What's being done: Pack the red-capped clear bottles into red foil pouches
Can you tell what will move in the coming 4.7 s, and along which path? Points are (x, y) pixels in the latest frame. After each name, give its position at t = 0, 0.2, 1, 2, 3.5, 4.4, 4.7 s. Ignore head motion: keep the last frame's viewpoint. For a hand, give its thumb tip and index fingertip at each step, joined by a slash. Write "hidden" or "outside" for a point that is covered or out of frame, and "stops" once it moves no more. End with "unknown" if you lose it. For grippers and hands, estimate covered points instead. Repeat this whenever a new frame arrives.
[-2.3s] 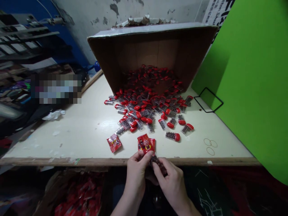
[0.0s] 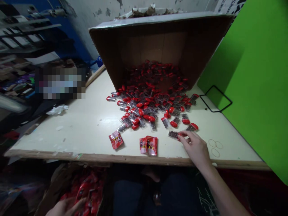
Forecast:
red-capped clear bottle: (176, 136) (174, 135) (177, 142) (167, 148) (164, 155) (162, 159) (162, 160)
red foil pouch: (144, 146) (144, 146) (143, 145) (148, 144) (149, 144) (152, 144) (151, 145)
right hand: (180, 135)/(180, 133) (171, 135)/(173, 130) (173, 144)/(176, 137) (163, 149)/(163, 145) (160, 156)/(158, 154) (156, 159)/(152, 159) (154, 160)/(151, 157)

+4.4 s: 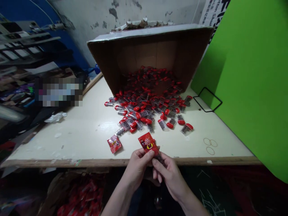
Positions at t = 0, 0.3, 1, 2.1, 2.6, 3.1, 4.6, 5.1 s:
red foil pouch: (148, 144) (147, 145) (151, 147) (132, 160) hidden hidden hidden hidden
red-capped clear bottle: (162, 125) (162, 125) (162, 125) (162, 125) (162, 123) (162, 138) (142, 56) (133, 80)
left hand: (156, 151)/(159, 158) (155, 150)/(158, 157) (157, 152)/(158, 161) (132, 164)/(137, 164) unknown
right hand: (153, 158)/(149, 159) (151, 159)/(149, 157) (156, 157)/(155, 163) (161, 154)/(162, 155) (162, 125)/(164, 121) (162, 141)/(164, 141) (150, 82)/(146, 68) (145, 96)/(142, 88)

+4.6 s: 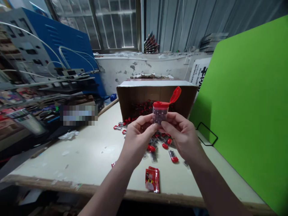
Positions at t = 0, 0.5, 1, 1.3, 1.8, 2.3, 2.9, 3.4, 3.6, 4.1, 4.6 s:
red-capped clear bottle: (160, 113) (155, 121) (159, 143) (161, 151) (162, 157) (162, 156) (166, 157) (169, 181) (169, 182) (163, 171) (162, 171)
left hand: (159, 124)/(159, 114) (153, 126)/(155, 123) (158, 146)/(159, 144) (161, 154)/(163, 151) (162, 160)/(162, 162) (162, 160)/(163, 163) (164, 164)/(166, 167) (169, 180)/(166, 195) (168, 184)/(167, 199) (156, 168)/(160, 179) (157, 173)/(160, 183)
right hand: (162, 123)/(160, 116) (158, 129)/(156, 123) (158, 142)/(157, 129) (161, 149)/(158, 142) (161, 160)/(161, 147) (161, 164)/(163, 150) (173, 164)/(167, 155) (171, 156)/(160, 158) (174, 160)/(164, 161) (176, 162)/(167, 161) (168, 172)/(164, 169)

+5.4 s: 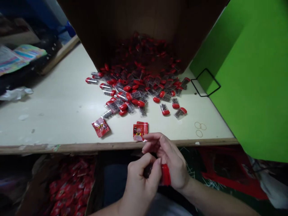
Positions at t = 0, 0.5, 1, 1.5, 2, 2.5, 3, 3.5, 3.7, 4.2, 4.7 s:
red-capped clear bottle: (161, 174) (153, 166) (154, 147) (163, 140) (147, 132) (158, 142) (149, 146) (147, 149) (147, 148) (148, 150) (148, 151)
red foil pouch: (139, 133) (139, 133) (139, 133) (137, 133) (129, 128) (130, 127) (134, 131) (137, 133) (137, 134) (141, 135) (142, 132)
left hand: (159, 161)/(158, 175) (149, 152)/(150, 165) (146, 148)/(147, 143) (136, 132)/(133, 139) (132, 132)/(129, 134) (135, 129)/(136, 131) (138, 129)/(140, 132) (140, 132)/(142, 136) (144, 136)/(147, 141) (148, 141)/(151, 144) (148, 139)/(150, 143)
right hand: (163, 137)/(146, 139) (157, 127)/(143, 130) (155, 151)/(151, 144) (162, 139)/(159, 135) (146, 132)/(145, 132) (156, 142)/(153, 137) (148, 147)/(144, 143) (147, 151)/(143, 147) (147, 150)/(143, 145) (147, 150)/(142, 149) (147, 147)/(144, 150)

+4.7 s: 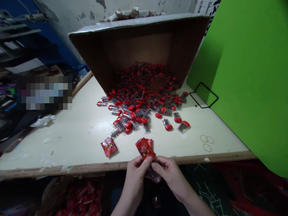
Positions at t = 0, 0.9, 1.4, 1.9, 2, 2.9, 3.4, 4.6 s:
red-capped clear bottle: (153, 169) (149, 158) (150, 162) (151, 162) (150, 162) (148, 162) (147, 160) (152, 166)
red foil pouch: (145, 149) (140, 144) (141, 146) (139, 148) (140, 148) (141, 148) (140, 146) (141, 151)
left hand: (152, 156)/(155, 160) (146, 150)/(149, 152) (146, 153)/(148, 156) (145, 156)/(145, 159) (145, 156)/(145, 160) (144, 155)/(146, 161) (140, 151)/(145, 157) (138, 150)/(147, 151)
right hand: (151, 164)/(149, 168) (151, 163)/(148, 161) (152, 165)/(148, 167) (154, 167)/(150, 163) (153, 168)/(150, 166) (149, 165)/(147, 170) (149, 164)/(148, 166) (154, 165)/(154, 173)

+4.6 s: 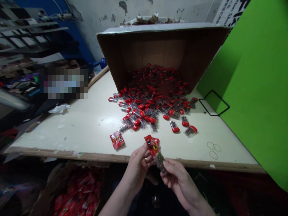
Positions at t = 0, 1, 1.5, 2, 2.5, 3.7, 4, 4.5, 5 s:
red-capped clear bottle: (160, 162) (155, 166) (155, 165) (157, 163) (157, 165) (154, 165) (156, 164) (153, 166) (151, 167)
red foil pouch: (152, 146) (149, 151) (149, 149) (151, 147) (150, 150) (145, 151) (147, 151) (146, 151) (141, 152)
left hand: (148, 145)/(156, 147) (148, 140)/(155, 145) (146, 140)/(155, 146) (154, 151)/(157, 158) (143, 147)/(144, 142) (153, 158)/(157, 161) (154, 159)/(158, 159) (152, 159)/(157, 163) (149, 153)/(156, 154)
right hand: (163, 161)/(161, 169) (158, 166)/(158, 173) (156, 167)/(153, 169) (158, 168)/(155, 167) (160, 167)/(157, 169) (157, 169)/(154, 171) (157, 169)/(154, 168) (155, 168)/(152, 174) (151, 170)/(151, 178)

